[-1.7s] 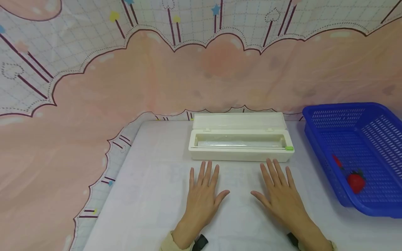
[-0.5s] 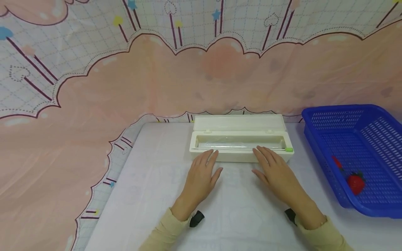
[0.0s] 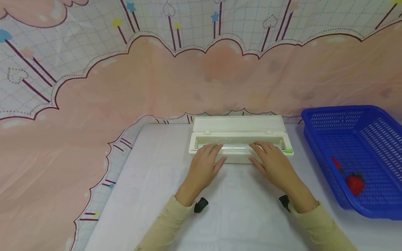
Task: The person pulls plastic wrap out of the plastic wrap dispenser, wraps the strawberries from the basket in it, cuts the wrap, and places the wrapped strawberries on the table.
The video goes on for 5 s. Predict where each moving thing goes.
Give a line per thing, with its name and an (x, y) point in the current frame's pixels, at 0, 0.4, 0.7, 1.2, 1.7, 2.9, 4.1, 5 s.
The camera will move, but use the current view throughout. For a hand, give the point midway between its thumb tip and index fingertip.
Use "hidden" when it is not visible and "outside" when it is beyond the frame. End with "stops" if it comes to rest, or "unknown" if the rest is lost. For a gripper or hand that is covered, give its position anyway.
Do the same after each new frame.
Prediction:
left hand: (220, 151) (228, 143) (229, 142) (228, 141) (228, 140) (217, 145) (210, 146) (200, 142)
right hand: (246, 151) (243, 145) (240, 143) (237, 143) (237, 144) (237, 140) (256, 143) (263, 142)

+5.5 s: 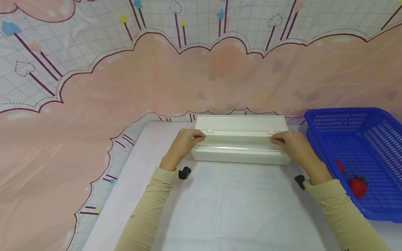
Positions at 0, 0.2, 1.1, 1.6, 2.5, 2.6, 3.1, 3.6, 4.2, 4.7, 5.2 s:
clear plastic wrap: (238, 142) (238, 140) (239, 135) (240, 131) (241, 126) (241, 125) (242, 123) (243, 119) (244, 114) (246, 116) (248, 116)
left hand: (201, 138) (201, 137) (199, 130) (198, 125) (195, 118) (194, 116) (192, 111) (191, 105) (189, 96) (190, 99) (188, 99)
right hand: (267, 140) (268, 137) (271, 129) (274, 123) (277, 115) (278, 113) (282, 108) (286, 101) (292, 93) (294, 96) (300, 95)

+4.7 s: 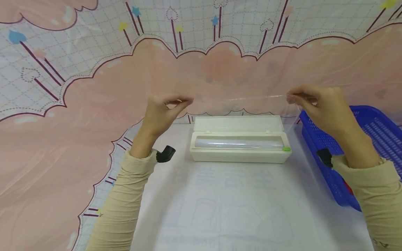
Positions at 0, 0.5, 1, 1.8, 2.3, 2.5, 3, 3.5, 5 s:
clear plastic wrap: (241, 116) (242, 116) (241, 121) (242, 128) (240, 135) (240, 140) (240, 149) (239, 159) (236, 179)
left hand: (187, 101) (185, 101) (183, 109) (180, 119) (178, 130) (176, 135) (177, 147) (179, 159) (186, 189)
right hand: (286, 96) (291, 95) (291, 103) (296, 112) (295, 128) (294, 134) (293, 154) (288, 168) (274, 199)

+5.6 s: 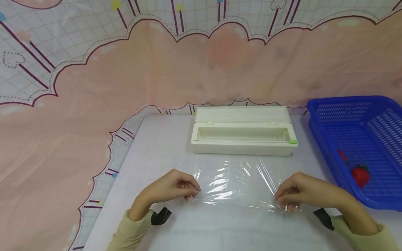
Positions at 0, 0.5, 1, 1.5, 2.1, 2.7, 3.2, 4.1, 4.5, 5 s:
left hand: (193, 194) (195, 196) (196, 199) (196, 201) (195, 205) (195, 206) (197, 210) stops
right hand: (274, 203) (272, 202) (270, 205) (268, 209) (271, 216) (270, 213) (270, 209) (284, 187) (296, 175) (309, 162)

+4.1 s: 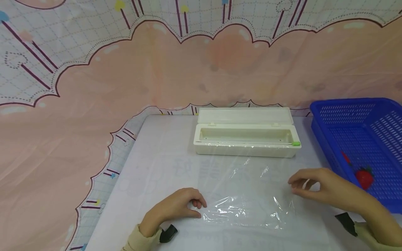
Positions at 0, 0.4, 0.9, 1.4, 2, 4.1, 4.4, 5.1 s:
red strawberry: (347, 159) (347, 159) (347, 159) (347, 159) (347, 159) hidden hidden (352, 145)
right hand: (287, 189) (299, 177) (313, 165) (325, 156) (334, 148) unknown

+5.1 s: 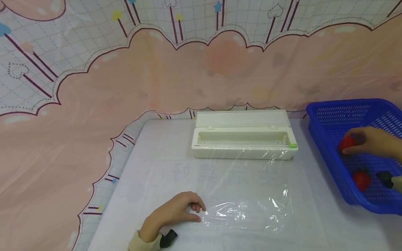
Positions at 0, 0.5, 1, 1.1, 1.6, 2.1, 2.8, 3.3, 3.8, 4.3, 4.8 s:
red strawberry: (347, 145) (344, 138) (341, 134) (340, 134) (332, 133) (319, 134) (297, 143) (284, 147) (270, 157) (259, 168) (248, 184)
right hand: (340, 148) (335, 142) (335, 134) (333, 134) (324, 135) (310, 136) (292, 145) (280, 149) (265, 158) (253, 169) (244, 187)

